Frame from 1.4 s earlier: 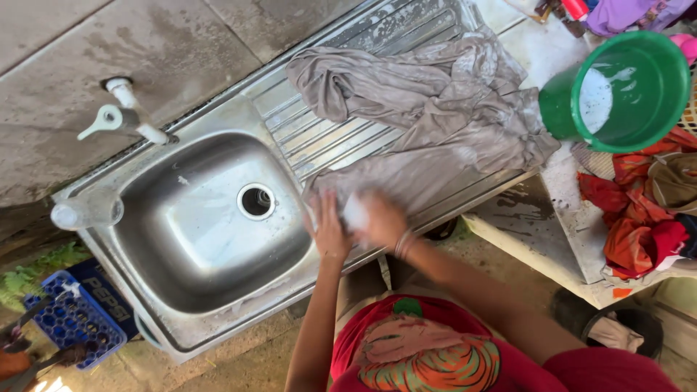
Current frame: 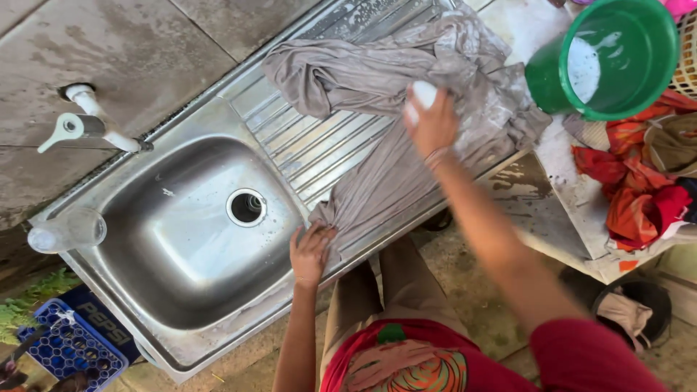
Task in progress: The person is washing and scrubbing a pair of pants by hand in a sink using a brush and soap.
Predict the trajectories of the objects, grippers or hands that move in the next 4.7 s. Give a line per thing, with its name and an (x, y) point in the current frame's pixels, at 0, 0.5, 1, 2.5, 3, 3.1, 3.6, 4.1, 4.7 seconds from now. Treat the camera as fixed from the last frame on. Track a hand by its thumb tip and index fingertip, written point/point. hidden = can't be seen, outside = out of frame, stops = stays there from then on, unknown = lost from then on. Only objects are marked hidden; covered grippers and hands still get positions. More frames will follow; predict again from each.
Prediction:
grey-beige pants: (414, 120) (408, 142) (398, 135) (401, 133) (372, 146) (370, 140) (373, 138) (370, 138) (395, 139)
white scrubbing brush: (420, 100) (489, 107) (413, 166) (485, 90) (454, 93) (456, 83) (507, 107) (461, 82) (470, 71)
left hand: (327, 248)/(335, 232) (287, 266)/(287, 252) (173, 300)/(172, 299) (364, 221)/(346, 183) (304, 233)/(305, 224) (312, 228)/(312, 217) (315, 224)/(313, 209) (317, 228)/(313, 210) (380, 103)/(367, 100)
right hand: (398, 126)/(403, 106) (458, 122)/(473, 100) (397, 179)/(408, 159) (457, 110)/(478, 90) (423, 123)/(427, 103) (428, 107)/(441, 87) (467, 120)/(491, 110) (431, 104)/(438, 91) (458, 69)/(487, 41)

